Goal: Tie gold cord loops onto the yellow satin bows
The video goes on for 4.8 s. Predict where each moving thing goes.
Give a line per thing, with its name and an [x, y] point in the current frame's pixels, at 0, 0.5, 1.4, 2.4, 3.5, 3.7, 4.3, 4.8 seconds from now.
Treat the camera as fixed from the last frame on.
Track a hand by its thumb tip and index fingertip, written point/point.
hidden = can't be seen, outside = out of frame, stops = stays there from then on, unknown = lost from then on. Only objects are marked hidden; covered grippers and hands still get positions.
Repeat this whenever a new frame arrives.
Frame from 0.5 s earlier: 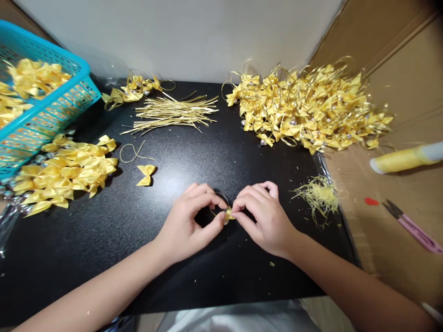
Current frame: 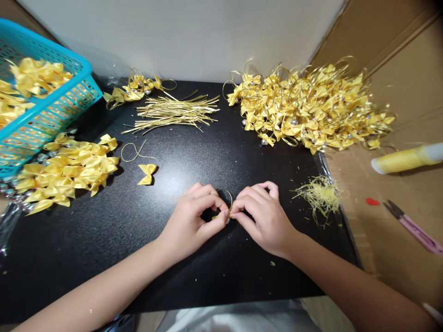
left hand: [226, 210]/[225, 218] [224, 211]/[224, 215] [223, 212]/[227, 208] [226, 212]/[232, 213] [225, 206]/[227, 203] [223, 204]/[227, 198] [225, 204]/[228, 199] [228, 209]/[228, 195]
right hand: [232, 209]/[236, 216] [233, 209]/[236, 216] [236, 206]/[237, 215] [235, 206]/[236, 214] [234, 204]/[235, 211] [235, 203]/[236, 210] stops

